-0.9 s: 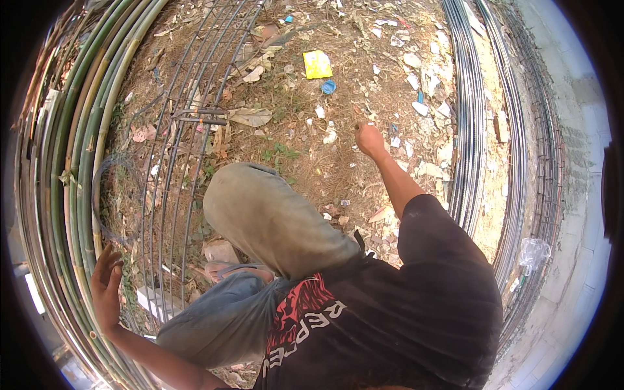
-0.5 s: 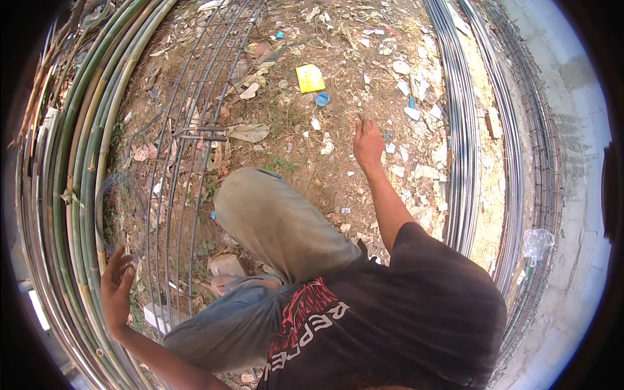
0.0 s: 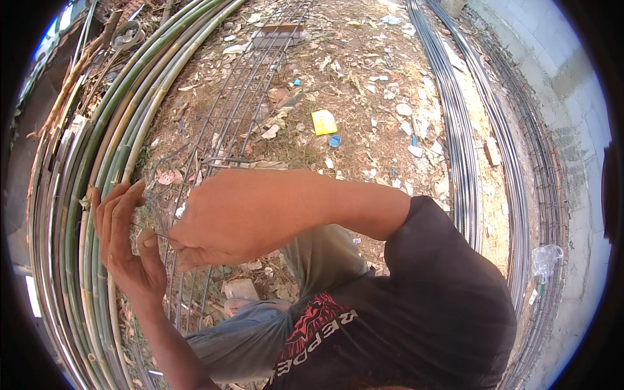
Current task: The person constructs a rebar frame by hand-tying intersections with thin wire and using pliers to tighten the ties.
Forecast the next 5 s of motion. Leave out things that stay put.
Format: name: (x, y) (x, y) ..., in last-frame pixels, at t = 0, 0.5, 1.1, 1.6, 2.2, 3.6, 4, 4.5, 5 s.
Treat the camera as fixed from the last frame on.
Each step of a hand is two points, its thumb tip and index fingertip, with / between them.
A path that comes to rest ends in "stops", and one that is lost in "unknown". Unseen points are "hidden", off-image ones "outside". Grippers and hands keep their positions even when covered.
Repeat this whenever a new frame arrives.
short piece of thin tie wire: (164, 237) (107, 281) (119, 298) (163, 260) stops
left hand: (152, 216)/(137, 188) (58, 308)/(78, 326) (96, 337)/(108, 348) (164, 271)/(160, 268) (168, 271)/(166, 268) (161, 270)/(169, 274) (162, 270)/(170, 275) (165, 270)/(172, 274) (168, 262)/(178, 265)
right hand: (194, 261)/(208, 239) (116, 268)/(125, 261) (143, 271)/(151, 265) (172, 263)/(174, 258) (176, 252)/(175, 246) (178, 251)/(171, 244) (176, 257)/(168, 251) (166, 258)/(163, 251) (171, 253)/(167, 250)

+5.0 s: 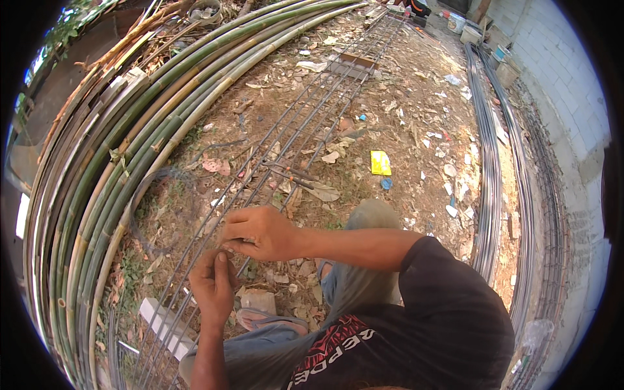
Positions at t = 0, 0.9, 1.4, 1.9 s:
short piece of thin tie wire: (220, 246) (225, 244) (233, 260) (228, 252)
left hand: (223, 253)/(233, 259) (217, 252)/(228, 253) (232, 269)/(244, 273) (230, 267)/(230, 260)
right hand: (232, 246)/(229, 241) (231, 235)/(227, 227) (245, 258)/(235, 253) (242, 247)/(234, 246)

